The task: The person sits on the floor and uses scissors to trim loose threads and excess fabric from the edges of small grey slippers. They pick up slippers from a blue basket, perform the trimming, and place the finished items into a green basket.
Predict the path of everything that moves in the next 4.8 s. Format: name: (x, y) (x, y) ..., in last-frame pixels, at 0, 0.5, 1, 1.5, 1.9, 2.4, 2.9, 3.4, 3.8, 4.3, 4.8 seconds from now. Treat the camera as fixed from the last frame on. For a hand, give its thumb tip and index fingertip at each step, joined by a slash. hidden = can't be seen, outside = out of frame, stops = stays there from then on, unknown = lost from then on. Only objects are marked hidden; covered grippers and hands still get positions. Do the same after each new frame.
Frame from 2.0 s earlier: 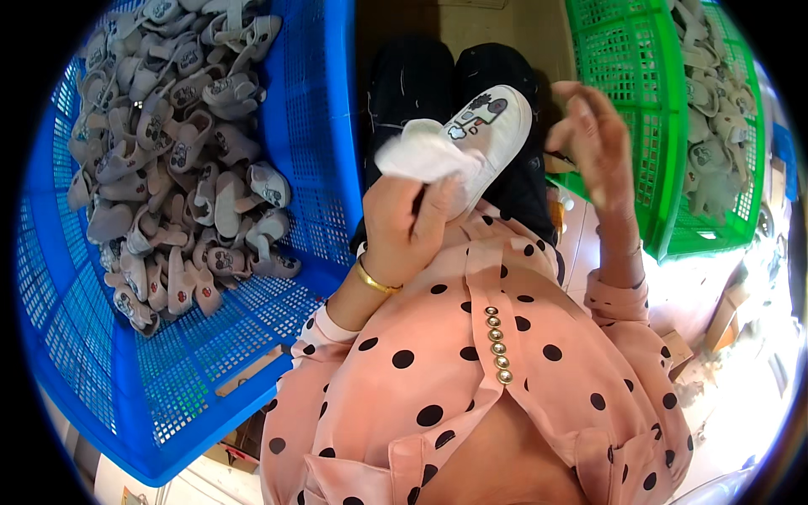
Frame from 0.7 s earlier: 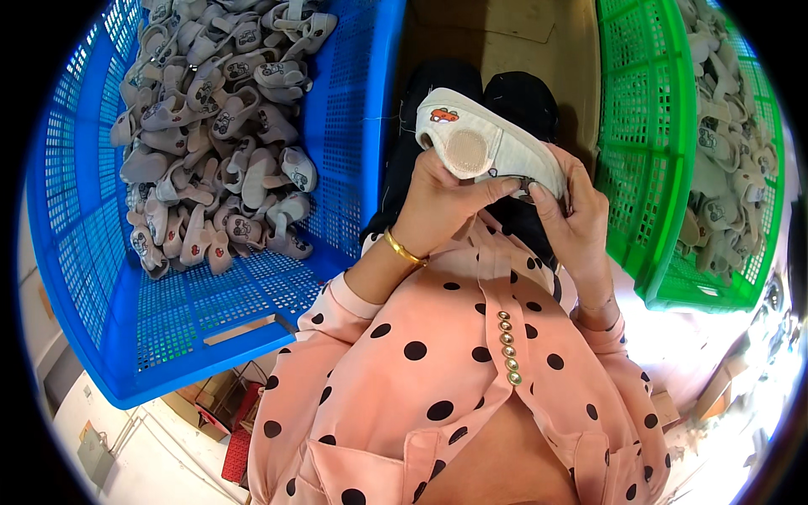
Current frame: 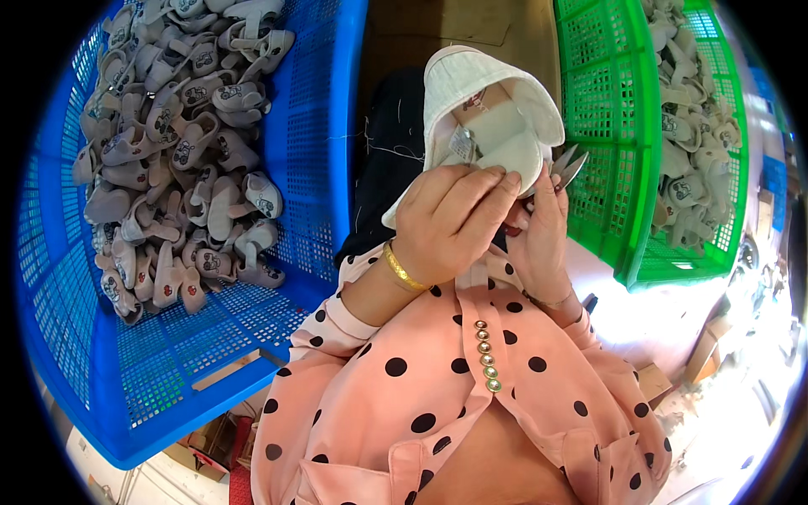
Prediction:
small grey slipper with cartoon print: (492, 120) (501, 143) hidden hidden hidden hidden hidden hidden hidden hidden hidden
small grey slipper with cartoon print: (223, 208) (223, 208) (229, 199) (248, 170) (450, 227) (470, 223) (471, 243) (477, 235) (469, 229) (491, 235) (491, 233)
metal thread scissors: (563, 174) (596, 158) (621, 145) (546, 106) (537, 166) (514, 193) (498, 217) (495, 222) (480, 203) (515, 200) (521, 195)
left hand: (501, 198)/(512, 174) (438, 186)/(416, 192) (233, 214)/(218, 219) (266, 195)/(261, 182) (426, 255)/(436, 210) (477, 474)/(510, 473) (458, 228)/(459, 206) (459, 207)/(462, 206) (451, 200)/(452, 187) (470, 252)/(487, 198) (466, 223)/(465, 213)
right hand: (542, 165)/(528, 164) (567, 157)/(554, 155) (627, 130)/(608, 120) (527, 98)/(510, 102) (519, 193)/(503, 161) (494, 197)/(500, 222) (479, 222)/(467, 237) (484, 230)/(509, 225) (477, 213)/(495, 217) (491, 218)/(502, 190) (496, 209)/(508, 200)

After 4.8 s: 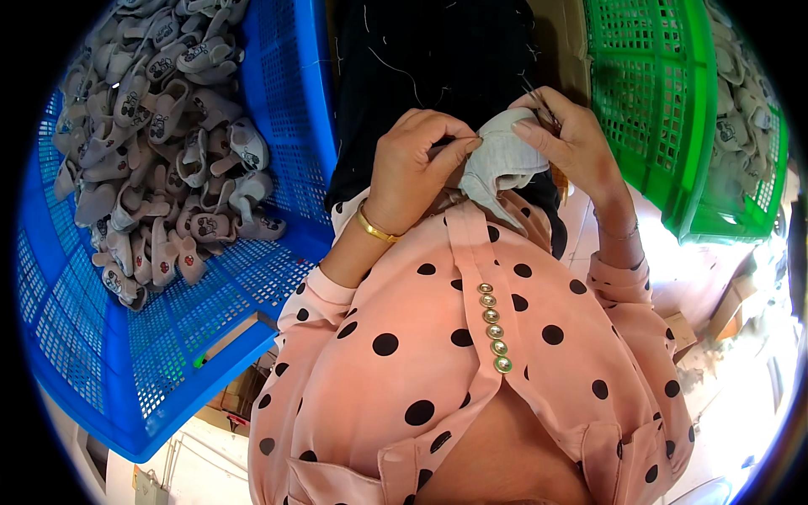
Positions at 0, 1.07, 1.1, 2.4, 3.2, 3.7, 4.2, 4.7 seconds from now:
small grey slipper with cartoon print: (505, 158) (493, 157) (492, 157) (487, 158) (489, 171) (487, 179) (483, 165) (474, 155)
metal thread scissors: (543, 110) (539, 112) (539, 112) (527, 108) (528, 141) (518, 141) (523, 120) (544, 148)
left hand: (471, 146)/(470, 133) (466, 120)/(470, 123) (469, 124)/(472, 125) (458, 140)/(459, 126) (493, 108)/(471, 137) (494, 112)/(474, 145) (425, 168)/(465, 125) (442, 149)/(453, 120)
right hand: (511, 127)/(526, 117) (509, 131)/(525, 117) (509, 131)/(525, 117) (503, 129)/(523, 112) (513, 149)/(526, 132) (512, 151)/(543, 144) (510, 131)/(536, 135) (497, 166)/(512, 122)

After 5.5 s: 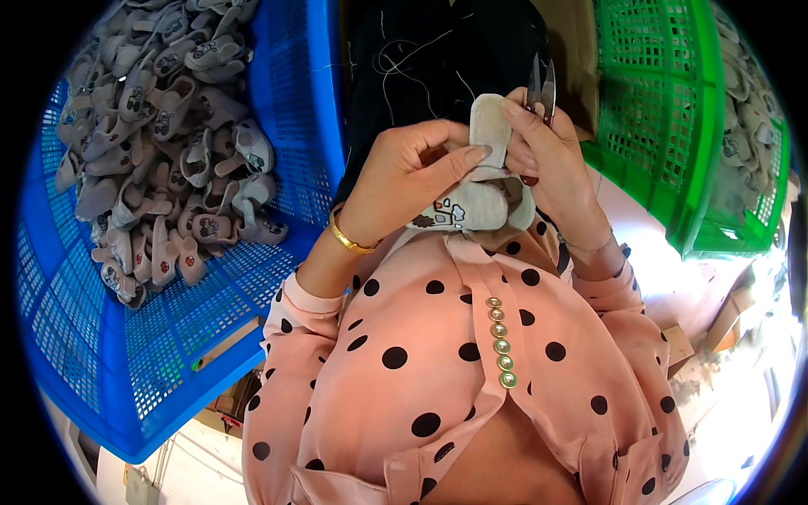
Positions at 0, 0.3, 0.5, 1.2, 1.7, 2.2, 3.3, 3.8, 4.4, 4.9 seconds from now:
small grey slipper with cartoon print: (480, 196) (477, 190) (479, 189) (479, 196) (479, 196) (486, 185) (478, 173) (472, 201) (474, 208) (474, 210)
metal thread scissors: (540, 96) (538, 111) (524, 131) (516, 140) (521, 99) (524, 99) (502, 123) (513, 131) (500, 158) (499, 161)
left hand: (480, 158)/(485, 156) (467, 134)/(478, 139) (467, 130)/(479, 135) (470, 143)/(479, 148) (471, 142)/(479, 143) (472, 150)/(476, 134) (454, 139)/(453, 129) (461, 172)/(464, 163) (462, 174)/(465, 165) (463, 179)/(468, 167)
right hand: (509, 104)/(506, 116) (510, 122)/(536, 111) (505, 150)/(550, 142) (507, 154)/(549, 148) (518, 115)/(538, 99) (497, 108)/(493, 111) (479, 135)/(506, 141) (486, 148)/(492, 145) (493, 170)/(535, 168) (495, 175)/(532, 170)

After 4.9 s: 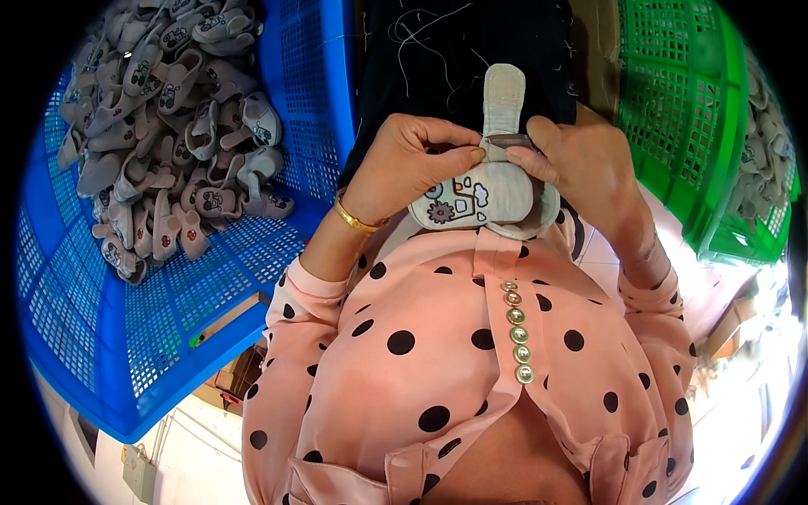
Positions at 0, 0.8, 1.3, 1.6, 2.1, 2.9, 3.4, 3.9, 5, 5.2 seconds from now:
small grey slipper with cartoon print: (490, 189) (503, 175) (508, 104) (530, 183) (524, 159) (508, 159) (514, 159) (485, 162) stops
metal thread scissors: (518, 140) (544, 104) (597, 30) (547, 75) (553, 86) (561, 74) (558, 77) (541, 130) (565, 92) (538, 116)
left hand: (480, 156)/(485, 144) (495, 150)/(483, 144) (471, 131)/(460, 128) (514, 172)/(497, 132) (513, 137)/(511, 128) (495, 127)/(496, 89) (511, 124)/(501, 96) (474, 106)/(483, 108) (467, 119)/(471, 111) (469, 118)/(472, 110)
right hand: (513, 154)/(552, 152) (505, 109)/(510, 107) (554, 81)/(513, 77) (538, 102)/(502, 117) (539, 96)/(523, 112) (540, 82)/(532, 100) (531, 85)/(527, 100) (509, 145)/(524, 129) (535, 95)/(544, 98) (510, 125)/(511, 132)

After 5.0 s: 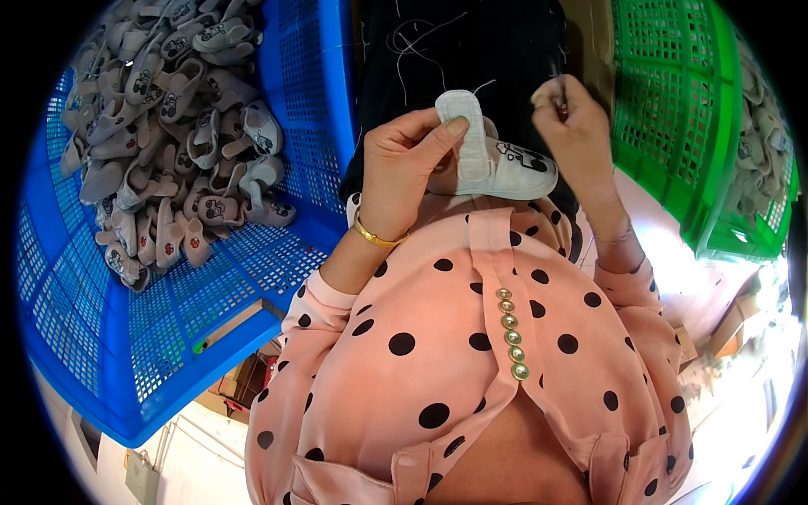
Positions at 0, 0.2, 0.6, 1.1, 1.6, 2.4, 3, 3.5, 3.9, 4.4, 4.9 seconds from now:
metal thread scissors: (559, 96) (533, 121) (520, 115) (526, 103) (521, 120) (518, 119) (514, 125) (593, 79) (538, 147) (513, 153) (508, 153)
left hand: (463, 126)/(468, 118) (465, 125)/(468, 116) (467, 129)/(468, 112) (469, 132)/(471, 117) (467, 135)/(467, 116) (462, 131)/(464, 116) (466, 136)/(466, 123) (450, 124)/(454, 124) (477, 137)/(477, 141) (476, 129)/(478, 137) (476, 129)/(478, 139)
right hand: (530, 100)/(539, 102) (506, 130)/(507, 137) (492, 136)/(490, 147) (513, 112)/(524, 114) (494, 138)/(500, 148) (491, 136)/(496, 144) (490, 143)/(503, 144) (561, 76)/(573, 82) (524, 165)/(558, 148) (510, 169)/(546, 149) (510, 164)/(546, 152)

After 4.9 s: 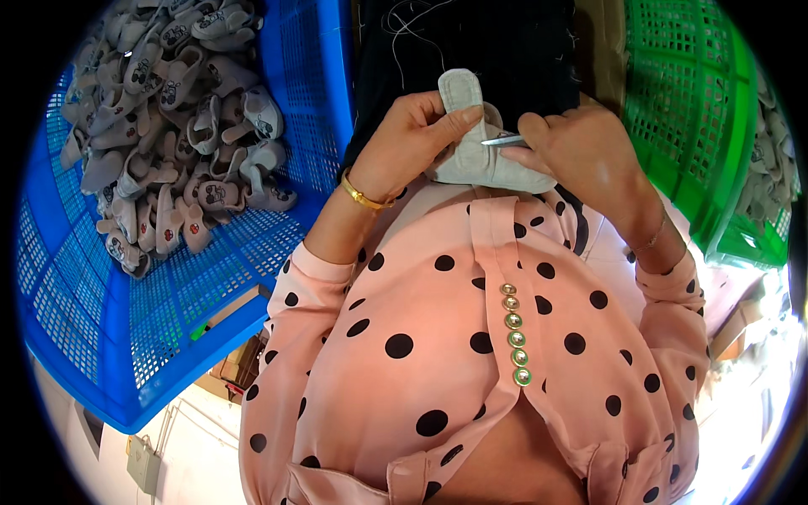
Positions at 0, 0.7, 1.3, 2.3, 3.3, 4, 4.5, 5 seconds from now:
small grey slipper with cartoon print: (482, 157) (474, 146) (481, 161) (484, 171) (448, 56) (490, 147) (494, 138) (493, 138)
metal thread scissors: (510, 140) (542, 80) (529, 84) (520, 94) (558, 108) (580, 70) (537, 87) (529, 78)
left hand: (476, 113)/(478, 125) (455, 95)/(453, 124) (457, 98)/(472, 108) (468, 107)/(477, 127) (482, 123)/(480, 82) (492, 118)/(495, 105) (488, 80)/(490, 71) (481, 77)/(484, 71)
right hand: (511, 151)/(550, 139) (529, 98)/(551, 76) (490, 123)/(539, 77) (506, 108)/(568, 122) (499, 137)/(550, 107) (541, 83)/(532, 101) (525, 103)/(577, 104) (525, 93)/(569, 92)

